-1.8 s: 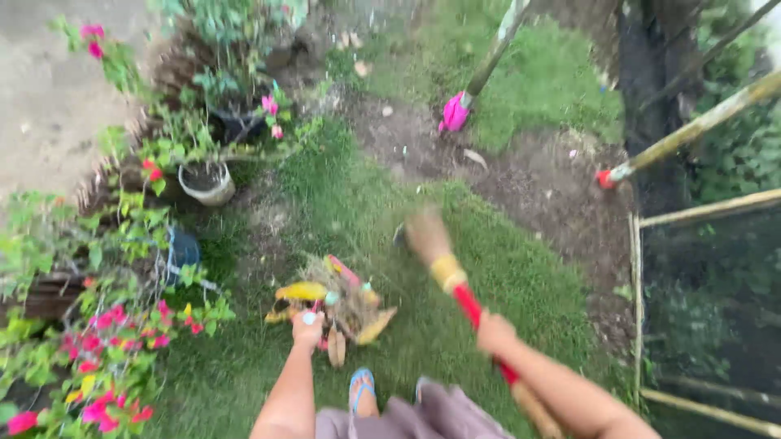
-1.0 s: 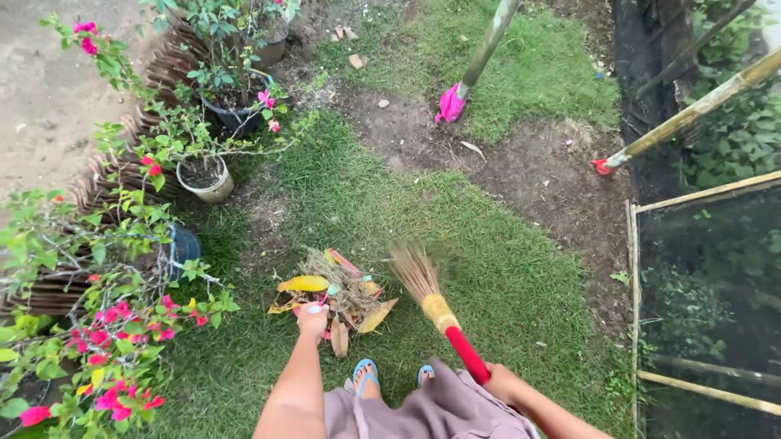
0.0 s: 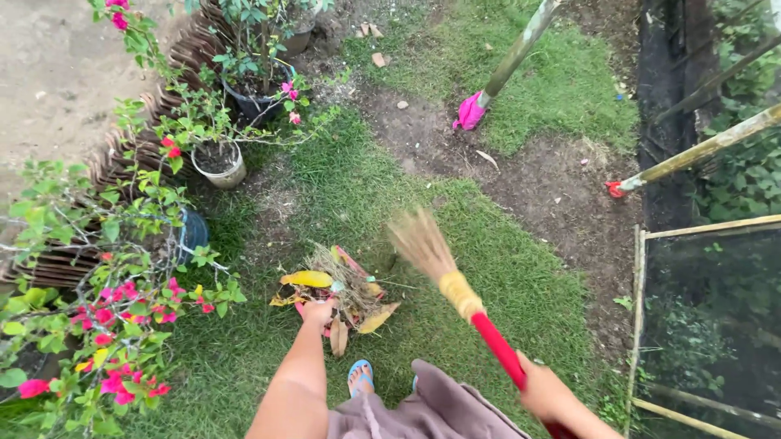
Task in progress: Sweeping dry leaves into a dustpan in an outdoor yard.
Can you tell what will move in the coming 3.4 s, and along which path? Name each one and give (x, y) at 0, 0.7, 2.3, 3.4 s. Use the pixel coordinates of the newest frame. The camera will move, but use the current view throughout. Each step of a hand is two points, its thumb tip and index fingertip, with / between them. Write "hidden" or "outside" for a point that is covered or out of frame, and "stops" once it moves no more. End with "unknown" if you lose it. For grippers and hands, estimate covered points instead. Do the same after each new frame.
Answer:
stick broom with red handle: (477, 317) (472, 315) (534, 348) (513, 354)
red dustpan with long handle, filled with leaves: (337, 290) (344, 286) (357, 235) (309, 402)
left hand: (336, 298)/(330, 304) (333, 298)/(329, 300) (323, 273)/(325, 270) outside
right hand: (522, 391)/(515, 351) (515, 388)/(503, 357) outside/(584, 431) (522, 414)/(523, 405)

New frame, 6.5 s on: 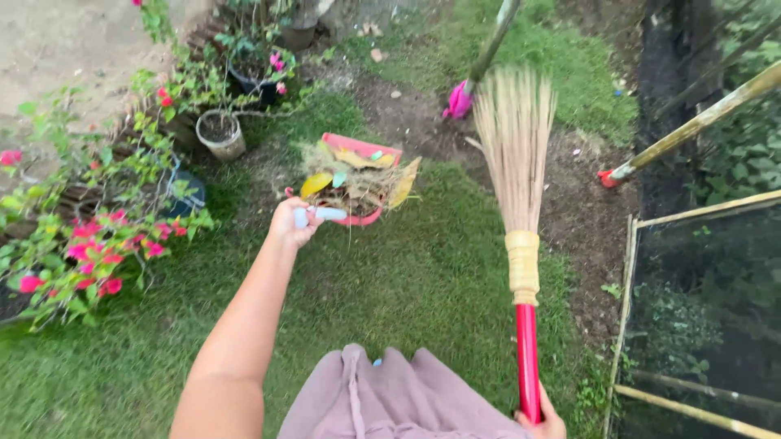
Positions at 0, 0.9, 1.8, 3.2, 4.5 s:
stick broom with red handle: (525, 287) (506, 231) (515, 251) (489, 212) (471, 197)
red dustpan with long handle, filled with leaves: (353, 180) (367, 186) (358, 213) (357, 221) (359, 214)
long tan dry leaf: (355, 159) (378, 175) (378, 205) (379, 224) (388, 217)
narrow pale dry leaf: (475, 144) (475, 144) (475, 144) (422, 164) (362, 167)
left hand: (305, 203)/(313, 204) (322, 194)/(325, 198) (348, 208)/(347, 210) (348, 214)/(342, 219) (352, 208)/(353, 210)
right hand: (520, 399)/(535, 371) (490, 260)/(491, 266) (546, 326)/(551, 296) (520, 236)/(520, 232) (513, 244)/(501, 211)

